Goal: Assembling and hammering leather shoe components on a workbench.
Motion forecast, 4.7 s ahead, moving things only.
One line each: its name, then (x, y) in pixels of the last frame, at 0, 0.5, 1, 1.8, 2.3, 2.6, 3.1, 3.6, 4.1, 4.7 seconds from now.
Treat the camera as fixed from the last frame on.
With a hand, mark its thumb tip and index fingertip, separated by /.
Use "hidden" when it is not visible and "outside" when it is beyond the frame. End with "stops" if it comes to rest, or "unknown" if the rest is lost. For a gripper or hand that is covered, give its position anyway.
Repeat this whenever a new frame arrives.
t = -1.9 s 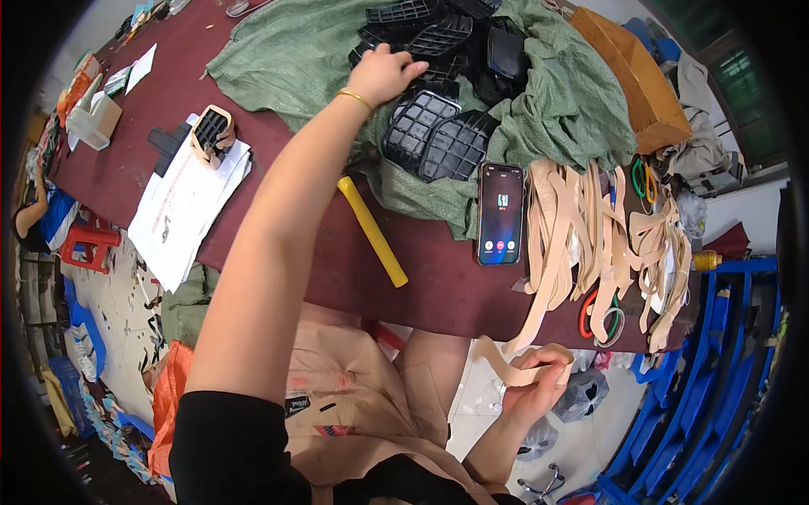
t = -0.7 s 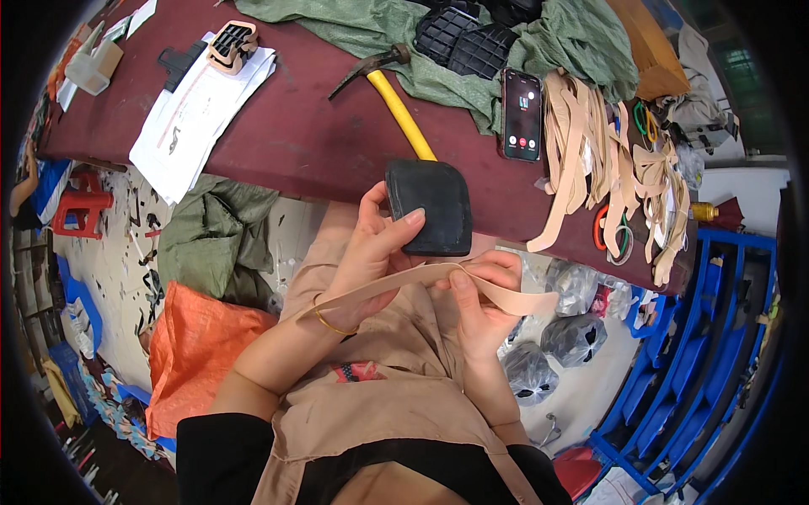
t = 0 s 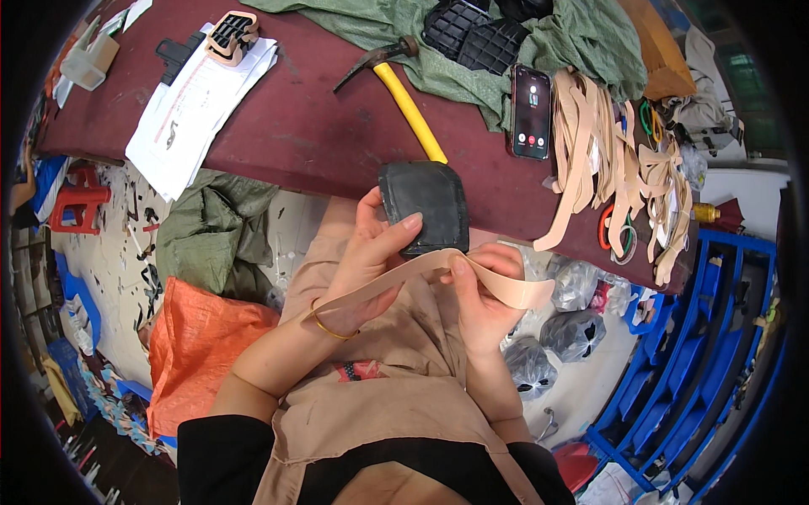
black plastic sole block: (425, 207) (424, 234) (425, 256) (436, 251) (479, 218) (468, 220) (447, 250) (439, 263) (434, 262) (421, 258)
beige leather strip: (430, 260) (423, 293) (420, 319) (437, 325) (435, 270) (433, 263) (418, 284) (408, 288) (395, 279) (401, 234)
left hand: (415, 216)/(397, 185) (407, 246)/(413, 202) (410, 269)/(421, 220) (414, 289)/(409, 205) (424, 273)/(423, 238) (374, 218)/(389, 194) (405, 188)/(414, 178) (419, 198)/(427, 186) (410, 208)/(424, 192) (408, 212)/(421, 228)
right hand: (452, 262)/(467, 261) (453, 276)/(463, 264) (462, 269)/(471, 256) (475, 230)/(477, 218) (488, 226)/(503, 190) (487, 222)/(487, 192) (458, 255)/(454, 208) (443, 272)/(444, 216) (432, 296)/(446, 228) (434, 215)/(428, 203)

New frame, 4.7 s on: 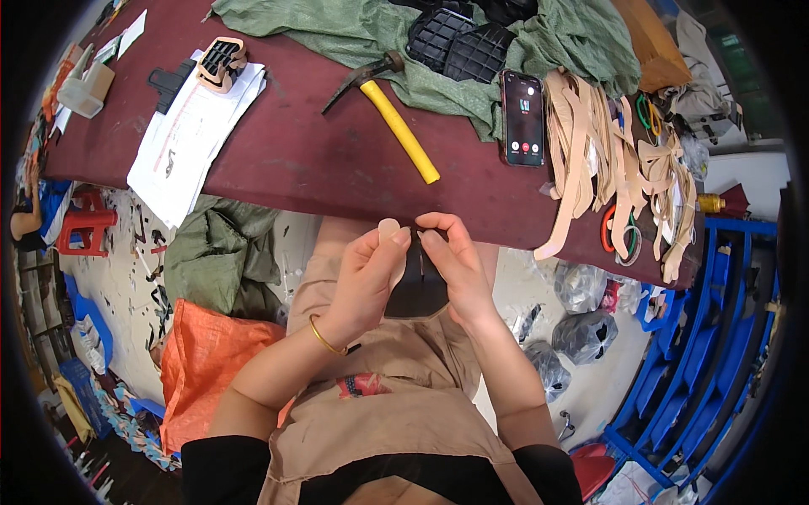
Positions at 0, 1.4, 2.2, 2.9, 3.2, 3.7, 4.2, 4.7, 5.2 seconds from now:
black plastic sole block: (416, 275) (472, 259) (483, 255) (406, 264) (403, 253) (366, 253) (445, 214) (412, 240) (404, 266)
beige leather strip: (394, 252) (475, 215) (476, 213) (412, 227) (405, 214) (354, 270) (443, 164) (404, 187) (417, 222)
left hand: (400, 231)/(413, 246) (398, 217)/(454, 196) (468, 313)/(445, 202) (361, 229)/(422, 205) (348, 213)/(415, 194) (325, 179)/(368, 229) (415, 259)/(420, 279) (384, 214)/(398, 193) (395, 239)/(406, 221)
right hand: (427, 232)/(422, 219) (520, 247)/(487, 209) (551, 257)/(504, 212) (414, 277)/(411, 286) (414, 291)/(408, 288) (386, 282)/(392, 268) (450, 232)/(463, 225) (439, 231)/(424, 217) (444, 224)/(431, 221)

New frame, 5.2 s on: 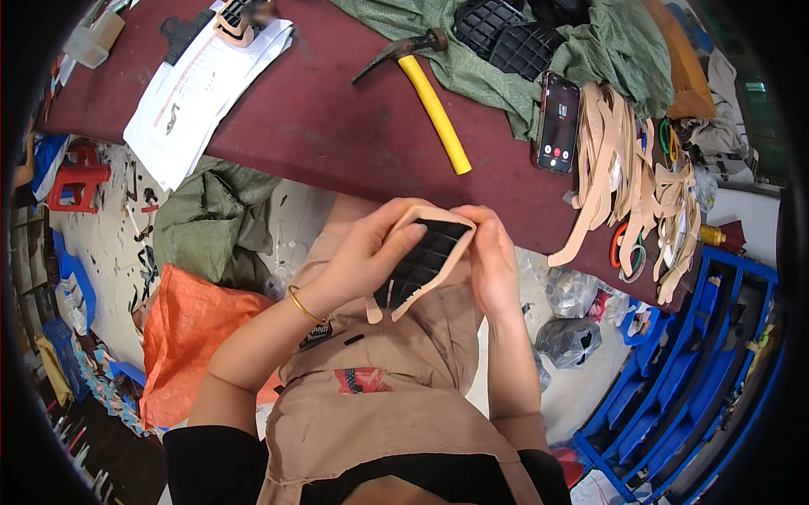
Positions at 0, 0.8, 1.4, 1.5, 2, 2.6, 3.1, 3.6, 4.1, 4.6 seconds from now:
black plastic sole block: (423, 259) (394, 255) (361, 131) (359, 125) (359, 124) (360, 129) (354, 122) (331, 93) (332, 100) outside
beige leather strip: (442, 215) (417, 267) (355, 93) (353, 90) (356, 88) (334, 105) (355, 87) (337, 47) (340, 60) outside
yellow-handled hammer: (427, 97) (427, 97) (429, 29) (398, 75) (392, 83) (369, 98) (398, 159) (470, 148) (366, 158) (452, 150)
left hand: (420, 230)/(431, 211) (395, 201)/(401, 207) (342, 193)/(354, 170) (344, 175)/(350, 164) (341, 162)/(343, 160) (343, 162)/(344, 160) (336, 167)/(342, 160) (315, 81)/(301, 65) (316, 90)/(300, 73) outside
right hand: (470, 220)/(455, 214) (407, 197)/(418, 188) (433, 56)/(444, 6) (414, 99)/(408, 51) (406, 113)/(400, 71) (391, 115)/(378, 77) (419, 185)/(408, 141) (473, 184)/(486, 128) (384, 185)/(372, 137) (455, 171)/(460, 137)

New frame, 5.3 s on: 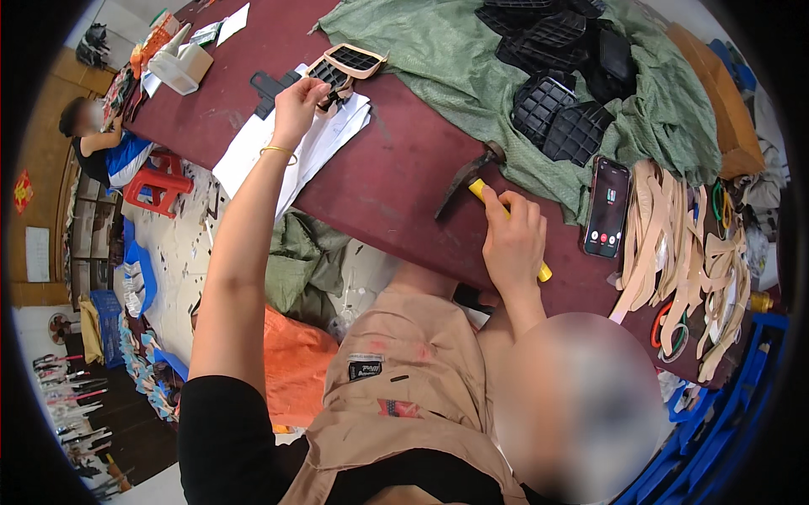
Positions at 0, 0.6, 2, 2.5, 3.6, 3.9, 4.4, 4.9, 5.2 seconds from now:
black plastic sole block: (354, 59) (371, 59) (347, 61) stops
beige leather strip: (359, 48) (376, 55) (348, 58) stops
yellow-handled hammer: (487, 197) (489, 198) (510, 197) stops
black plastic sole block: (576, 133) (576, 133) (576, 133) (576, 133) (576, 133) (576, 133) (557, 124) (532, 340) (488, 368)
beige leather strip: hidden hidden (589, 322) (503, 317) (531, 235) (655, 380) (630, 356) (586, 326) (600, 351)
beige leather strip: hidden hidden (585, 305) (497, 285) (352, 103) stops
left hand: (327, 86)/(325, 90) (378, 49)/(363, 45) (547, 299)/(558, 282) (502, 308)/(512, 291) (512, 251)/(537, 238) (566, 129)/(561, 110) (556, 129)/(522, 106) (522, 343)/(536, 316) (485, 367)/(509, 354)
right hand: (499, 218)/(490, 190) (496, 218)/(491, 191) (595, 308)/(611, 287) (507, 320)/(508, 313) (538, 321)/(493, 285) (685, 383)/(686, 347) (644, 354)/(634, 332) (590, 326)/(590, 301) (622, 362)/(618, 325)

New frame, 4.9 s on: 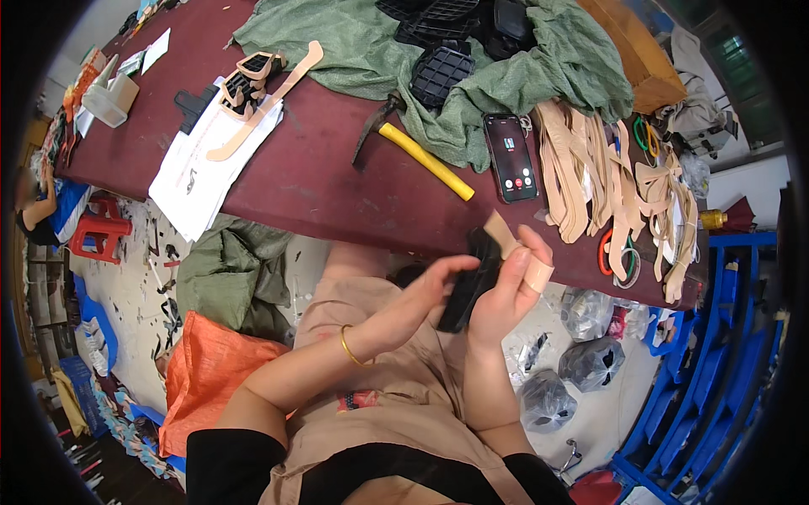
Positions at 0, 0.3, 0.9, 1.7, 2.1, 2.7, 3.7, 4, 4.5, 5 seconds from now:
black plastic sole block: (468, 280) (435, 324) (397, 242) (391, 256) (391, 275) (395, 309) (464, 248) (464, 245) (456, 250) (445, 255)
beige leather strip: (518, 252) (533, 262) (389, 319) (391, 306) (390, 328) (384, 377) (433, 313) (420, 299) (431, 316) (431, 315)
left hand: (458, 285)/(468, 259) (432, 323)/(454, 307) (393, 245)/(390, 216) (384, 261)/(384, 240) (383, 284)/(401, 247) (380, 327)/(401, 270) (416, 313)/(417, 256) (394, 327)/(404, 311) (411, 297)/(427, 275) (413, 297)/(417, 268)
right hand: (522, 251)/(516, 229) (561, 267)/(544, 233) (405, 324)/(419, 308) (428, 306)/(445, 297) (423, 306)/(433, 294) (441, 304)/(450, 291) (481, 250)/(481, 210) (482, 242)/(480, 213) (468, 249)/(476, 213) (456, 252)/(468, 218)

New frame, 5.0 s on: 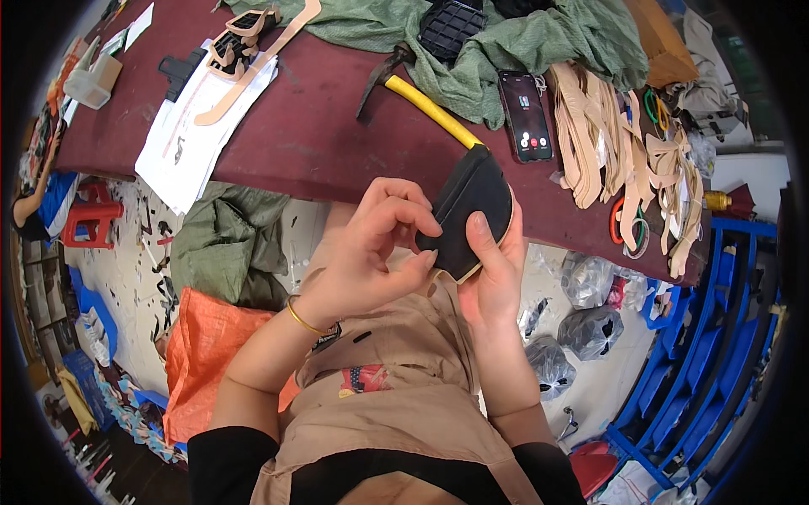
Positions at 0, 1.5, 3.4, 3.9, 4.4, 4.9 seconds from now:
black plastic sole block: (468, 215) (444, 250) (463, 257) (476, 232) (429, 268) (420, 238)
beige leather strip: (449, 280) (412, 285) (470, 208) (459, 194) (399, 277) (438, 199)
left hand: (431, 261)/(438, 229) (393, 185)/(402, 177) (400, 187)/(457, 167) (473, 281)/(455, 188) (404, 174)/(468, 221) (399, 226)/(450, 171)
right hand: (478, 212)/(487, 177) (452, 248)/(447, 199) (519, 243)/(508, 200) (552, 210)/(517, 183) (429, 312)/(436, 303) (439, 242)/(423, 260)

